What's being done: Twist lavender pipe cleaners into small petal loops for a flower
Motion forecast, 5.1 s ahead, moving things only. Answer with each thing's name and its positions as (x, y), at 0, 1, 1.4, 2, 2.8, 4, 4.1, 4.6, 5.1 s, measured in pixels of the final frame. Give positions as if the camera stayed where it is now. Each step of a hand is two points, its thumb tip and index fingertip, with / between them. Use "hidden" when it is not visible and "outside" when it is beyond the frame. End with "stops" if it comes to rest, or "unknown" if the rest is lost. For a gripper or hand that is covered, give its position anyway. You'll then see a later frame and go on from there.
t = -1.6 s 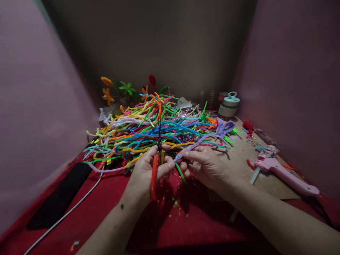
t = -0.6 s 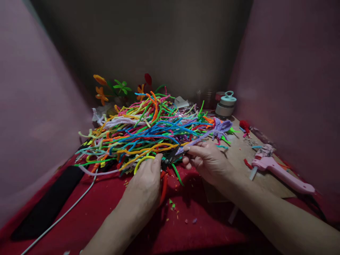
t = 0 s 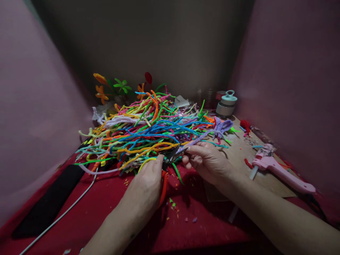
scissors with red and yellow handles: (163, 171) (163, 171) (162, 171) (163, 171) (162, 170) (159, 162) stops
lavender pipe cleaner: (197, 140) (199, 139) (197, 137) (197, 137) (197, 140) (189, 144) (189, 145) (186, 148) (189, 148)
left hand: (157, 173)/(164, 157) (156, 174)/(163, 156) (155, 175)/(162, 158) (153, 176)/(162, 160) (162, 175)/(163, 160) (177, 166)/(168, 149) (176, 166)/(168, 149) (179, 172)/(178, 161) (175, 169)/(169, 153)
right hand: (186, 149)/(185, 151) (185, 149)/(184, 151) (185, 150)/(185, 151) (184, 153)/(185, 153) (188, 147)/(187, 150) (175, 164)/(176, 164) (175, 164)/(176, 165) (177, 160)/(174, 160) (176, 163)/(176, 164)

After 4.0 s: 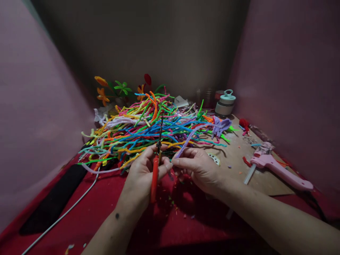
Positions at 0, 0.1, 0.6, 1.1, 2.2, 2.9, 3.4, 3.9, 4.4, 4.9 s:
scissors with red and yellow handles: (157, 160) (157, 160) (156, 160) (156, 160) (157, 164) (152, 162) (159, 170) (164, 171) stops
lavender pipe cleaner: (186, 143) (186, 143) (183, 147) (186, 147) (193, 146) (217, 136) (241, 143) (247, 146) (220, 132) (221, 131)
left hand: (174, 164)/(166, 148) (173, 164)/(166, 148) (176, 170)/(176, 160) (172, 167)/(167, 152) (173, 172)/(168, 155) (169, 170)/(165, 154) (163, 173)/(162, 160) (159, 177)/(165, 160) (156, 174)/(162, 160) (153, 175)/(159, 160)
right hand: (173, 162)/(173, 162) (172, 162)/(173, 163) (175, 158)/(172, 158) (173, 161)/(174, 162) (175, 159)/(178, 160) (171, 163)/(174, 169) (180, 150)/(180, 156) (183, 146)/(182, 148) (183, 147)/(181, 151) (183, 146)/(181, 151)

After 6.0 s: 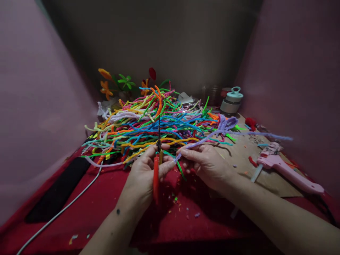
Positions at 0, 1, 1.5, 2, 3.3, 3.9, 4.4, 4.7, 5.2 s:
scissors with red and yellow handles: (158, 159) (158, 160) (160, 163) (155, 179) (95, 202) (107, 179) stops
lavender pipe cleaner: (223, 133) (195, 138) (194, 140) (195, 148) (213, 158) (211, 155) (209, 159) (183, 141) (161, 140)
left hand: (175, 163)/(167, 149) (176, 168)/(169, 153) (176, 171)/(171, 155) (169, 191)/(166, 170) (108, 201)/(107, 196) (110, 179)/(106, 171) outside/(225, 243) (140, 181)/(135, 152) (176, 141)/(177, 143)
right hand: (182, 151)/(179, 155) (183, 147)/(183, 152) (182, 148)/(182, 152) (206, 124)/(204, 126) (215, 116)/(214, 117) (216, 116)/(213, 116) (222, 113)/(221, 110) (221, 115)/(220, 112) (204, 125)/(198, 126)

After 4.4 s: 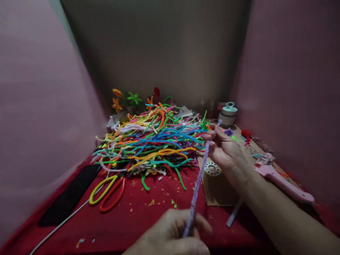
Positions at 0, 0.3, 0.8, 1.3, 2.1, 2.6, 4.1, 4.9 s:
lavender pipe cleaner: (203, 166) (183, 151) (163, 150) (178, 153) (176, 150) (172, 151) (167, 148) (169, 143)
left hand: outside/(218, 243) (146, 183)/(142, 159) (176, 151)/(176, 152) (177, 146)/(177, 148) (174, 144)/(175, 145) (170, 143)/(169, 144) (174, 148)/(176, 149) (180, 154)/(178, 156)
right hand: (215, 127)/(213, 125) (214, 128)/(213, 127) (199, 137)/(194, 138) (191, 142)/(186, 146) (180, 164)/(178, 158) (179, 170)/(173, 168) (181, 163)/(178, 160) (181, 160)/(180, 163)

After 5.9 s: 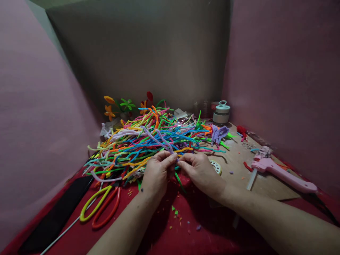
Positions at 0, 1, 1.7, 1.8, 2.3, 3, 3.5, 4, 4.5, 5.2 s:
lavender pipe cleaner: (167, 147) (172, 148) (173, 147) (174, 145) (181, 148) (181, 155) (180, 156) (174, 164) (174, 167) (174, 150)
left hand: (177, 154)/(173, 160) (179, 156)/(176, 159) (180, 156)/(177, 156) (179, 155)/(177, 154) (176, 157)/(179, 155) (177, 166)/(173, 169) (175, 166)/(175, 171) (177, 169)/(175, 174) (175, 162)/(177, 158) (173, 155)/(170, 163)
right hand: (178, 161)/(180, 170) (177, 161)/(179, 166) (179, 160)/(179, 163) (180, 158)/(180, 161) (179, 160)/(183, 164) (180, 169)/(178, 175) (177, 173)/(178, 175) (182, 168)/(180, 175) (180, 160)/(178, 164) (179, 160)/(183, 166)

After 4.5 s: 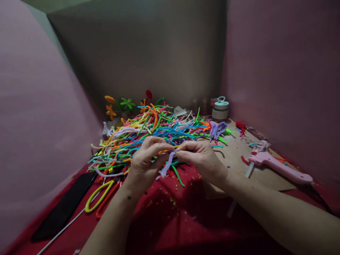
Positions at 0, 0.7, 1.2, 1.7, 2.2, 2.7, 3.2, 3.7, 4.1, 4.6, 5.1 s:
lavender pipe cleaner: (170, 159) (170, 144) (176, 149) (173, 149) (173, 159) (178, 165) (181, 165) (175, 158) (179, 169) (181, 145) (181, 149)
left hand: (171, 155)/(173, 151) (170, 149)/(167, 156) (172, 156)/(176, 158) (172, 160)/(169, 169) (173, 158)/(172, 165) (175, 154)/(174, 160) (171, 152)/(172, 156) (175, 150)/(175, 157) (174, 148)/(172, 157) (185, 160)/(183, 166) (185, 164)/(178, 169)
right hand: (176, 153)/(175, 157) (175, 153)/(179, 159) (179, 157)/(176, 159) (175, 161)/(172, 161) (175, 162)/(175, 166) (174, 161)/(179, 163) (173, 164)/(176, 167) (174, 163)/(179, 170) (173, 163)/(175, 165) (178, 149)/(179, 150) (178, 150)/(181, 153)

